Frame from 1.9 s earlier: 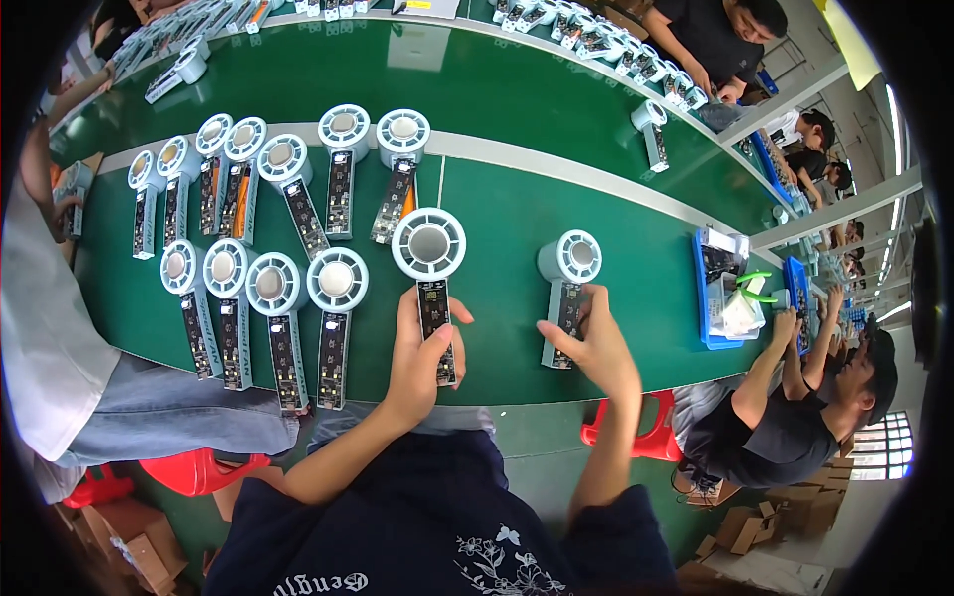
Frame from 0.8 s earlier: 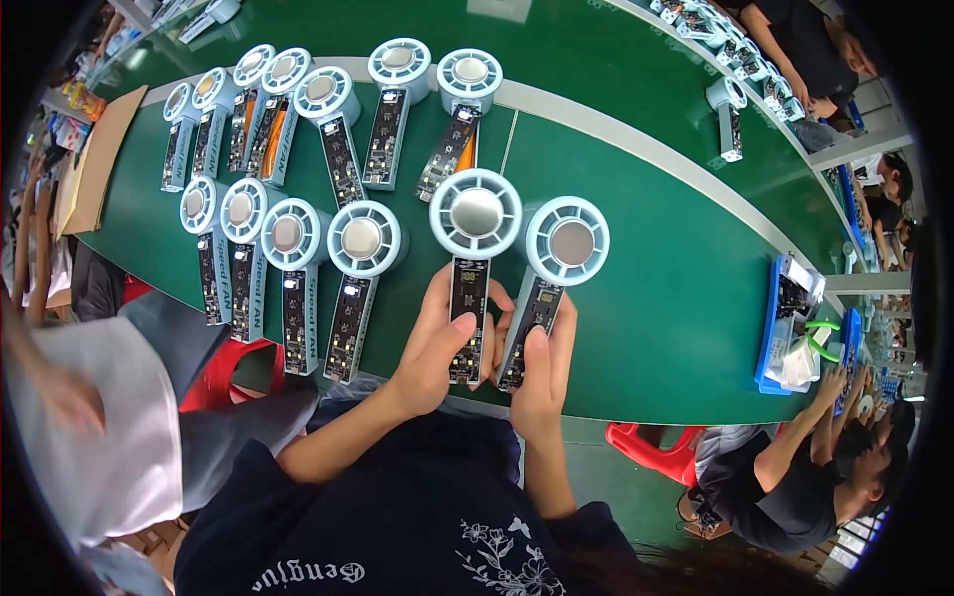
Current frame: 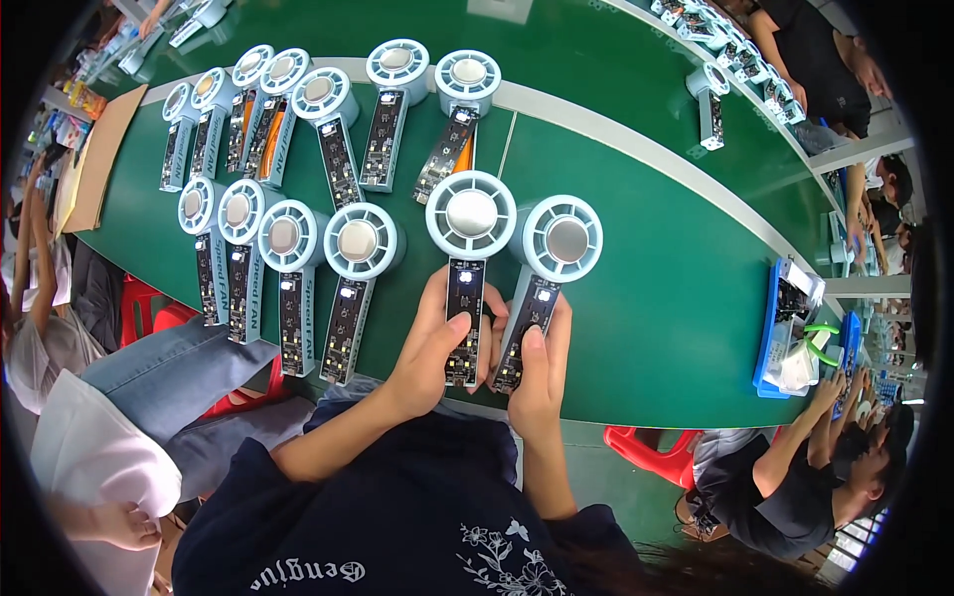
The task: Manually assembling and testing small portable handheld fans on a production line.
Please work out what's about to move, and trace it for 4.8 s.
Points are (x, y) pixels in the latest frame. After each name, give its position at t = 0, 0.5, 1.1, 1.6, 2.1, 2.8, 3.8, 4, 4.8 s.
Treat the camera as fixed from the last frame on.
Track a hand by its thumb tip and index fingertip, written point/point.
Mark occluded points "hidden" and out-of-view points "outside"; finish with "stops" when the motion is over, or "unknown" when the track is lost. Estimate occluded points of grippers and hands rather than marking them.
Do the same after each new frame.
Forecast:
light blue handheld fan: (468, 268) (471, 272) (472, 270) (472, 271) (471, 271) (310, 356) (118, 164) (79, 173) (147, 146)
light blue handheld fan: (544, 288) (545, 289) (547, 288) (545, 287) (548, 288) (539, 304) (548, 158) (550, 157) (527, 152)
left hand: (466, 318)/(481, 270) (471, 318)/(485, 272) (475, 320)/(486, 270) (474, 319)/(482, 265) (473, 312)/(485, 267) (338, 377)/(389, 311) (125, 164)/(145, 148) (188, 318)/(194, 296) (151, 192)/(147, 177)
right hand: (529, 331)/(535, 281) (528, 332)/(534, 283) (533, 329)/(536, 281) (535, 328)/(538, 278) (544, 321)/(534, 282) (553, 325)/(520, 319) (566, 159)/(540, 178) (570, 160)/(543, 181) (615, 117)/(602, 143)

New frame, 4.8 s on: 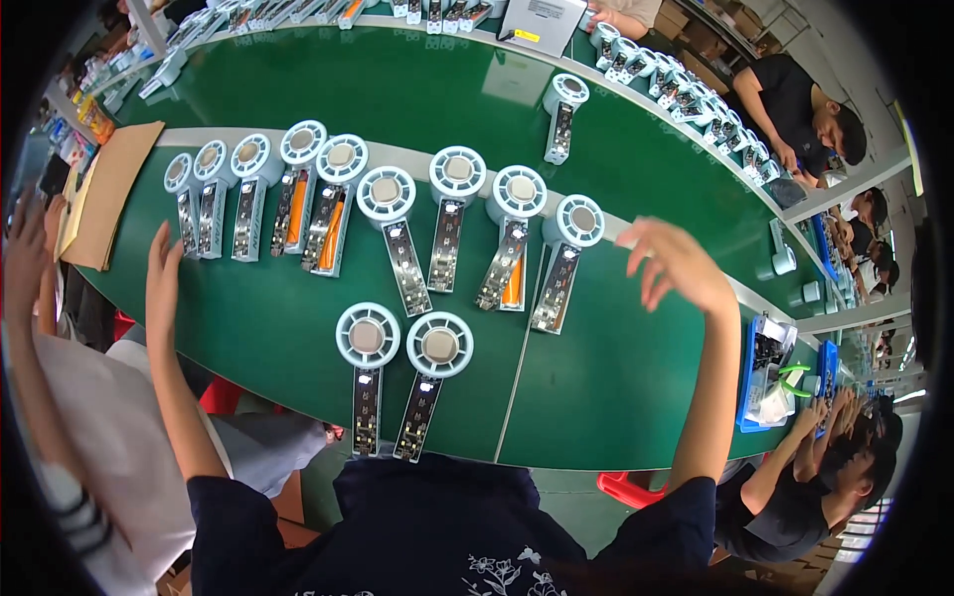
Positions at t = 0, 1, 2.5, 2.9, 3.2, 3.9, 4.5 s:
light blue handheld fan: (563, 259) (563, 259) (563, 259) (563, 259) (558, 253) (558, 238) (338, 361)
light blue fan with orange battery showing: (510, 235) (510, 235) (510, 235) (510, 235) (510, 223) (523, 211) (290, 335)
light blue handheld fan: (367, 375) (369, 370) (189, 302) (193, 321) stops
light blue handheld fan: (428, 381) (432, 376) (221, 297) (226, 319) stops
light blue handheld fan: (562, 116) (675, 203) (681, 241) stops
left hand: (173, 248)/(167, 228) (416, 449)/(398, 415) (228, 344)/(207, 320) (286, 375)/(261, 334) (545, 312)/(522, 261) (541, 289)/(523, 261) (351, 409)/(326, 378)
right hand: (636, 228)/(621, 245) (663, 206)/(666, 200) (661, 229)/(659, 220) stops

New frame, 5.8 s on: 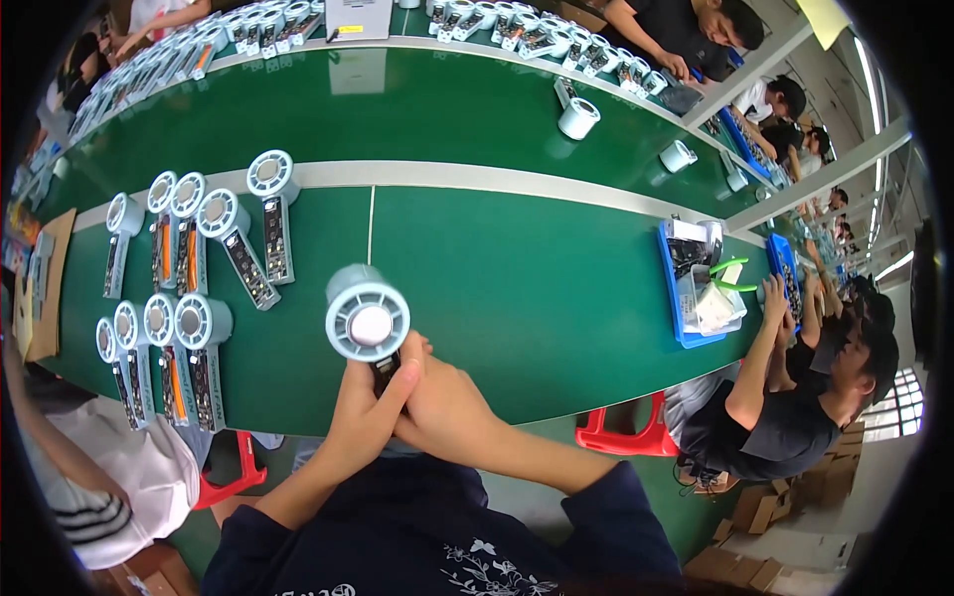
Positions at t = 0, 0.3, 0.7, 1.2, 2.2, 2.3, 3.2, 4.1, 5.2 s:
light blue handheld fan: (379, 346) (367, 344) (355, 336) (360, 326) (348, 325) (344, 326) (342, 333) (353, 328) (400, 276)
light blue handheld fan: (572, 109) (563, 101) (532, 104) (512, 312) (417, 317) (414, 318) (406, 328) (404, 231) (90, 280)
left hand: (398, 370)/(395, 327) (385, 355)/(390, 332) (370, 359)/(378, 330) (370, 361)/(378, 323) (354, 360)/(357, 316) (352, 360)/(355, 316) (353, 371)/(351, 324) (368, 364)/(365, 327) (400, 342)/(423, 330)
right hand: (388, 397)/(399, 347) (559, 109)/(581, 101) (552, 128)/(560, 113) (553, 293)/(508, 276) (422, 352)/(408, 339) (419, 354)/(406, 339) (407, 364)/(398, 344) (403, 299)/(411, 260) (99, 301)/(108, 273)

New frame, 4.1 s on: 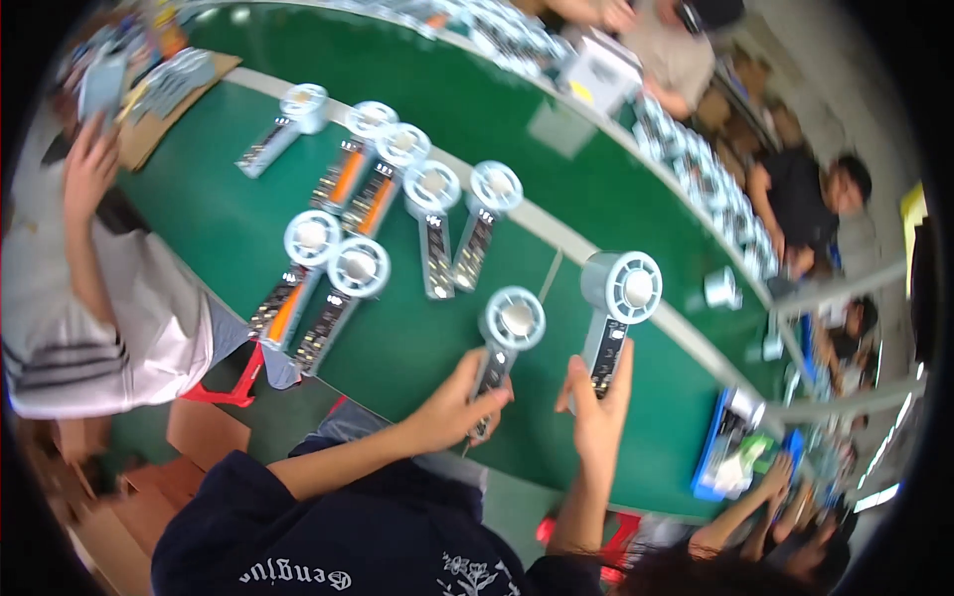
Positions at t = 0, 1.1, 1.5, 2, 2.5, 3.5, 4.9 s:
light blue handheld fan: (498, 358) (547, 336) (516, 363) (497, 367) (489, 366) (491, 353) (488, 355)
light blue handheld fan: (613, 320) (227, 133) (214, 137) stops
light blue handheld fan: (721, 288) (721, 288) (721, 288) (721, 288) (697, 250) (567, 384) (555, 387)
left hand: (500, 395)/(503, 362) (516, 387)/(534, 386) (521, 398)/(521, 381) (495, 408)/(507, 374) (489, 406)/(502, 366) (486, 386)/(500, 351) (484, 385)/(500, 350)
right hand: (572, 365)/(591, 339) (222, 157)/(247, 140) (366, 94)/(372, 81) (719, 287)/(720, 272) (688, 281)/(695, 271) (549, 414)/(543, 384) (531, 416)/(530, 385)

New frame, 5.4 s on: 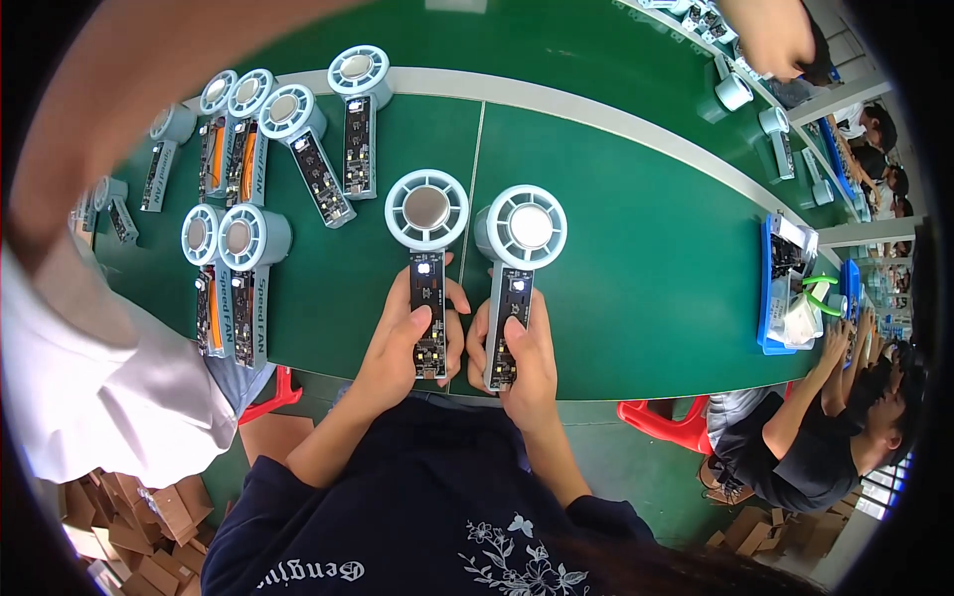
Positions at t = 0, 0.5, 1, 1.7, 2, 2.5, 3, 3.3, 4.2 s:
light blue handheld fan: (428, 265) (424, 266) (417, 254) (421, 249) (423, 249) (426, 249) (425, 248) (425, 253) (192, 337)
light blue handheld fan: (514, 280) (512, 277) (506, 285) (506, 288) (508, 290) (508, 287) (506, 286) (509, 294) (332, 315)
left hand: (428, 307)/(447, 255) (425, 303)/(446, 253) (415, 293)/(440, 249) (418, 290)/(443, 245) unknown
right hand: (507, 322)/(498, 281) (504, 315)/(492, 280) (493, 306)/(478, 276) (496, 301)/(483, 276) (500, 303)/(483, 278) (502, 300)/(487, 279) (505, 300)/(486, 280) (513, 302)/(484, 286) (368, 325)/(358, 331)

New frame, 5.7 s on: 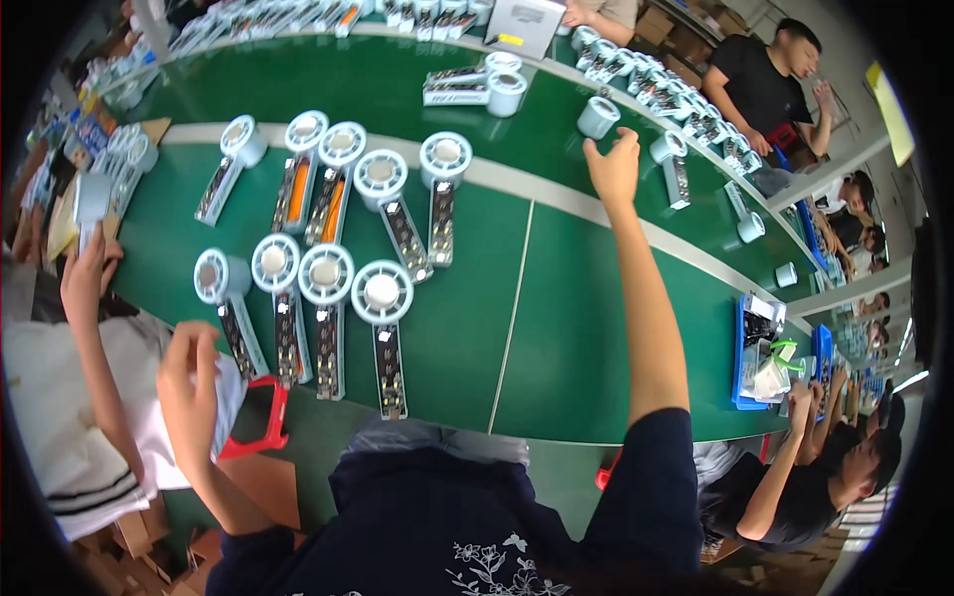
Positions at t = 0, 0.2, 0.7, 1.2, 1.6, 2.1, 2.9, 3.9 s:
light blue handheld fan: (599, 115) (577, 107) (563, 276) (466, 358) (481, 347) (485, 337) (485, 336) hidden
light blue handheld fan: (672, 167) (672, 167) (672, 167) (625, 152) (608, 175) (543, 347) (532, 350) (532, 351)
left hand: (210, 342)/(215, 343) (288, 404)/(300, 400) (467, 376)/(478, 341) (480, 404)/(486, 372) (476, 385)/(480, 348) (480, 375)/(481, 336) (482, 376)/(484, 339) unknown
right hand: (588, 142)/(617, 130) (558, 118)/(597, 115) (608, 310)/(565, 264) (615, 143)/(654, 154) (613, 184)/(609, 197) (556, 368)/(544, 350) (542, 372)/(535, 349) (544, 373)/(529, 353)

